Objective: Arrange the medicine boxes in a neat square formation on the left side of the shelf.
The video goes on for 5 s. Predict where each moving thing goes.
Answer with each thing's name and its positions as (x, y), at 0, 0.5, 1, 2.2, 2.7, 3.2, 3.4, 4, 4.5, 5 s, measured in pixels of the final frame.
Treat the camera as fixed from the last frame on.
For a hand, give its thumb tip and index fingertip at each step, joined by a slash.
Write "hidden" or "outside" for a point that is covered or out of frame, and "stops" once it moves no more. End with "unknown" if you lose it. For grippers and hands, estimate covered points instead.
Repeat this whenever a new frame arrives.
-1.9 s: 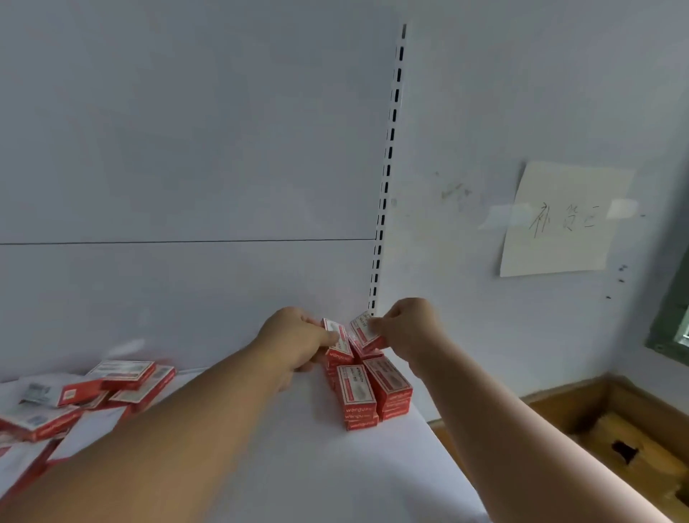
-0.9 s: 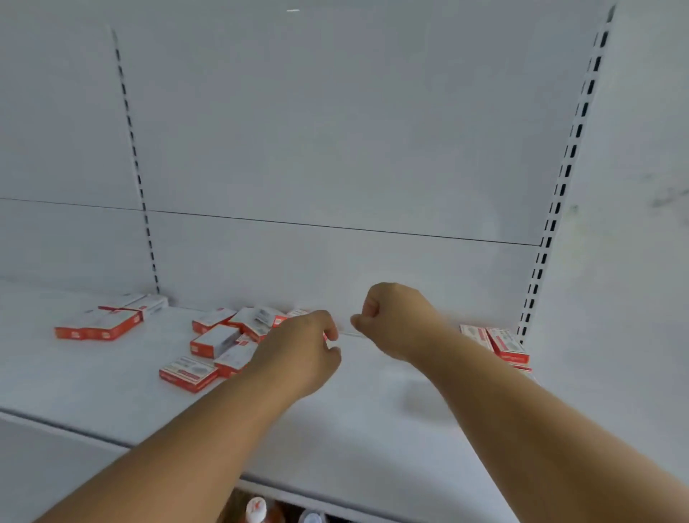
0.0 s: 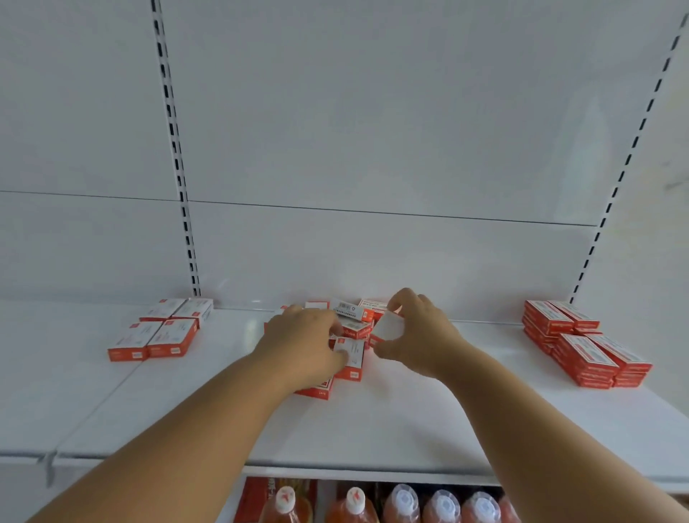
red and white staple box: (317, 388) (317, 388) (317, 388) (317, 388) (322, 364) (318, 312) (310, 307) (322, 297) (428, 341) (590, 329)
red and white staple box: (355, 327) (355, 327) (355, 327) (355, 327) (355, 327) (349, 325) (351, 326) (386, 320) (513, 353) (657, 339)
white and orange paper clip box: (328, 343) (344, 311) (227, 295) (154, 303) stops
white and orange paper clip box: (386, 328) (403, 301) (277, 301) hidden (191, 303) stops
left hand: (351, 348)/(344, 327) (356, 324)/(340, 295) (236, 313)/(219, 280) (192, 304)/(169, 311) (303, 372)/(308, 350) (317, 330)/(308, 308) (308, 321)/(298, 301) (319, 314)/(300, 297) (430, 364)/(429, 340) (597, 334)/(593, 329)
right hand: (371, 345)/(389, 306) (420, 281)/(390, 295) (279, 291)/(278, 287) (226, 306)/(226, 306) (314, 382)/(319, 353) (343, 328)/(361, 322) (358, 330)/(366, 317) (373, 332)/(370, 311) (519, 339)/(484, 342) (676, 327)/(676, 334)

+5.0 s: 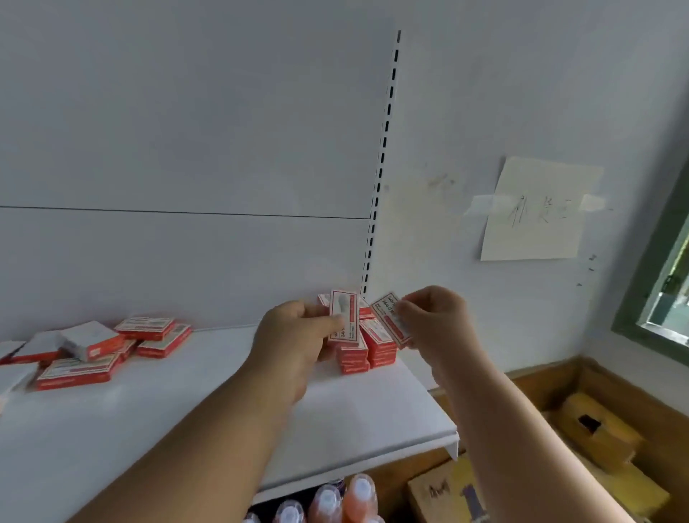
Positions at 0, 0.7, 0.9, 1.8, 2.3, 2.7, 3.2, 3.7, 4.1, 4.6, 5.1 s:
red and white staple box: (344, 317) (352, 326) stops
red and white staple box: (392, 318) (382, 325) stops
red and white staple box: (78, 371) (78, 371) (78, 371) (78, 371) (78, 371) (78, 371) (78, 371) (78, 371) (78, 371) (97, 365) (55, 313)
red and white staple box: (145, 327) (145, 327) (145, 327) (145, 327) (145, 327) (145, 327) (145, 327) (145, 327) (145, 327) (145, 337) (145, 299)
white and orange paper clip box: (91, 340) (91, 340) (91, 340) (83, 339) (40, 309) outside outside outside stops
left hand: (339, 322)/(336, 318) (318, 317)/(300, 322) (223, 339)/(203, 346) outside outside outside outside outside (37, 359)/(45, 338) (88, 376)/(83, 360) (45, 332)/(46, 311)
right hand: (402, 305)/(401, 312) (341, 291)/(346, 290) (250, 298)/(260, 298) (75, 348)/(92, 332) (27, 318)/(32, 321) outside outside outside (125, 326)/(135, 307) (129, 356)/(144, 344) (136, 314)/(135, 298)

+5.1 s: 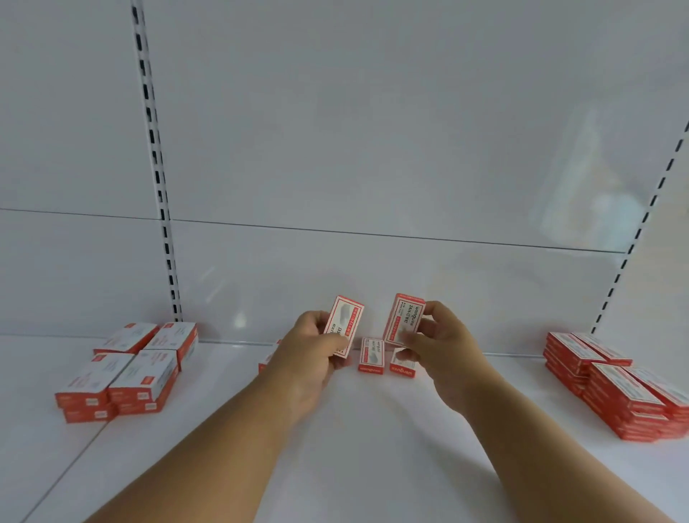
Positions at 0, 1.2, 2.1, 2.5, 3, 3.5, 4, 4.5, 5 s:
red and white staple box: (342, 326) (586, 340) stops
red and white staple box: (405, 320) (612, 344) stops
red and white staple box: (371, 355) (371, 355) (371, 355) (387, 355) (396, 318) (464, 328) (636, 374) stops
red and white staple box: (404, 363) (404, 363) (404, 363) (411, 360) (449, 321) (518, 314) (687, 368) (680, 386) (680, 386)
left hand: (342, 343)/(342, 324) (594, 345)/(592, 344) (384, 349)/(386, 335) (391, 363)/(385, 342) (412, 325)/(400, 311) (460, 339)/(455, 312) (640, 377)/(636, 368) (629, 363)/(617, 357) (405, 382)/(398, 382)
right hand: (403, 335)/(403, 320) (616, 341)/(620, 348) (433, 347)/(427, 332) (402, 380)/(413, 347) (464, 298)/(436, 317) (517, 305)/(516, 296) (679, 347)/(671, 357) (659, 345)/(662, 341) (440, 331)/(439, 318)

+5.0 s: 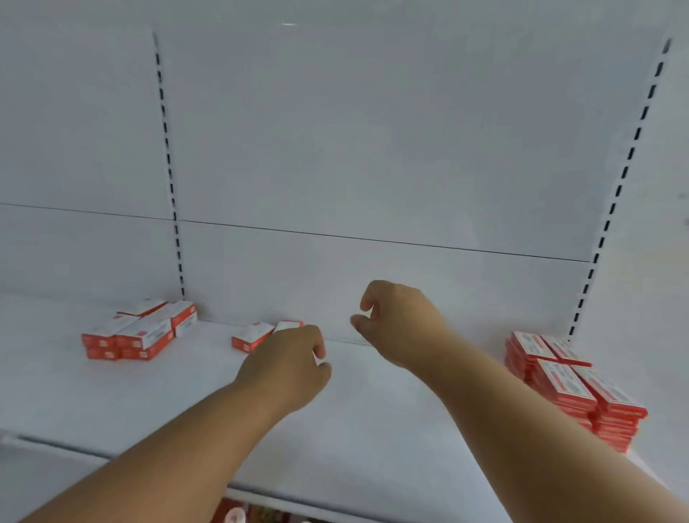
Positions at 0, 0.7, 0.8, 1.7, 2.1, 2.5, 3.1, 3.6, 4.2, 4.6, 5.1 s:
white and orange paper clip box: (109, 330) (109, 330) (109, 330) (109, 330) (109, 330) (107, 329) (130, 336) (176, 400) (165, 410) (172, 410) (173, 411)
white and orange paper clip box: (144, 332) (144, 332) (144, 332) (144, 332) (144, 332) (149, 337) (196, 343) (234, 414) (216, 420) (212, 423) (210, 422)
white and orange paper clip box: (252, 336) (255, 314) (251, 301) (146, 290) (138, 298) stops
white and orange paper clip box: (287, 326) (288, 320) (292, 310) (176, 296) (167, 300) stops
left hand: (327, 357)/(321, 356) (242, 320)/(236, 294) (236, 308)/(226, 280) (134, 291)/(122, 289) (116, 281)/(90, 296) (96, 333)/(108, 334) (106, 331)/(116, 319) (159, 383)/(173, 374) (143, 430)/(169, 389) stops
right hand: (356, 314)/(362, 305) (295, 312)/(290, 317) (297, 311)/(284, 310) (168, 288)/(173, 301) (151, 283)/(165, 301) (134, 338)/(142, 345) (191, 340)/(186, 333) (211, 411)/(236, 401) (187, 422)/(213, 384) (182, 431)/(211, 390) (182, 428)/(207, 390)

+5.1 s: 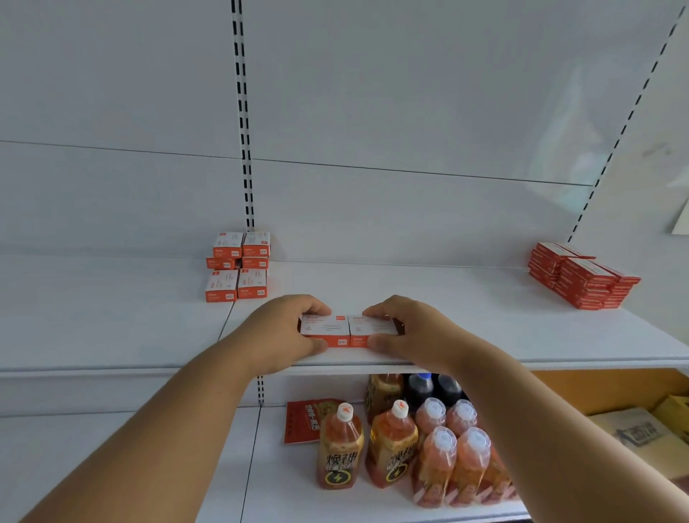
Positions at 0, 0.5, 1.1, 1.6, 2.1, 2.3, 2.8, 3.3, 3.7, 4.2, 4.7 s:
white and orange paper clip box: (222, 285) (222, 285) (227, 284) (247, 285) (325, 300) (325, 305) (334, 307) (335, 307) (324, 309) stops
white and orange paper clip box: (252, 283) (252, 283) (249, 283) (282, 279) (366, 297) (362, 307) stops
white and orange paper clip box: (228, 244) (228, 244) (228, 244) (228, 244) (228, 244) (228, 244) (228, 244) (228, 244) (228, 244) (230, 244) (223, 231)
white and orange paper clip box: (256, 243) (256, 243) (256, 243) (256, 243) (256, 243) (256, 243) (256, 243) (256, 243) (256, 243) (255, 244) (251, 229)
left hand: (326, 343)/(330, 309) (301, 315)/(302, 285) (231, 281)/(214, 276) (245, 295)/(238, 260) (317, 303)/(327, 276) (321, 294)/(330, 286) (351, 333)/(345, 287) (350, 333)/(346, 287) (262, 266)/(266, 257) (220, 237)/(214, 250) (218, 233)/(213, 225)
right hand: (369, 334)/(364, 306) (347, 293)/(349, 276) (254, 289)/(248, 282) (262, 275)/(273, 262) (361, 277)/(369, 283) (360, 289)/(364, 296) (363, 339)/(357, 303) (363, 338)/(357, 304) (301, 260)/(305, 260) (264, 246)/(256, 247) (257, 246)/(264, 226)

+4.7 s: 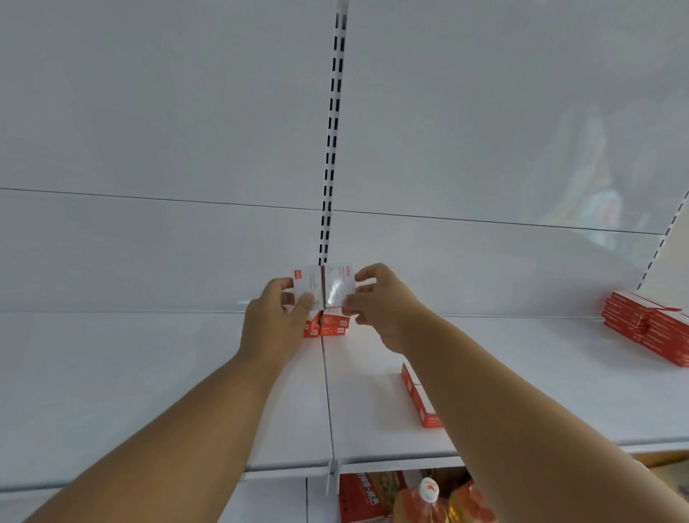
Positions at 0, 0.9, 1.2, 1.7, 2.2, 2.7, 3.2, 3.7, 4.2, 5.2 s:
white and orange paper clip box: (311, 332) (311, 332) (311, 332) (311, 332) (311, 332) (311, 332) (311, 332) (308, 319) (318, 305) (399, 315)
white and orange paper clip box: (334, 330) (334, 330) (334, 330) (334, 330) (334, 330) (334, 330) (334, 330) (334, 330) (343, 315) (449, 304)
white and orange paper clip box: (310, 324) (310, 324) (310, 324) (308, 312) (320, 283) (396, 326) (404, 339) (397, 341) stops
white and orange paper clip box: (336, 319) (336, 319) (336, 319) (336, 309) (360, 293) (451, 327) (442, 337) hidden hidden (445, 336)
white and orange paper clip box: (308, 288) (412, 347) (414, 351) stops
white and orange paper clip box: (339, 286) (456, 348) (455, 351) stops
left hand: (304, 290)/(295, 281) (403, 337)/(411, 335) (405, 335)/(409, 332) (299, 304)/(287, 329) (311, 280)/(312, 272) (389, 312)/(388, 313) (405, 323)/(402, 327) (309, 310)/(284, 319) (309, 310)/(315, 294) (385, 304)/(391, 305)
right hand: (349, 305)/(354, 283) (466, 342)/(459, 344) (459, 341)/(450, 335) (341, 299)/(339, 289) (369, 296)/(371, 287) (461, 322)/(458, 317) (453, 329)/(443, 330) (351, 305)/(342, 295) (341, 322)/(345, 297) (439, 297)/(441, 287)

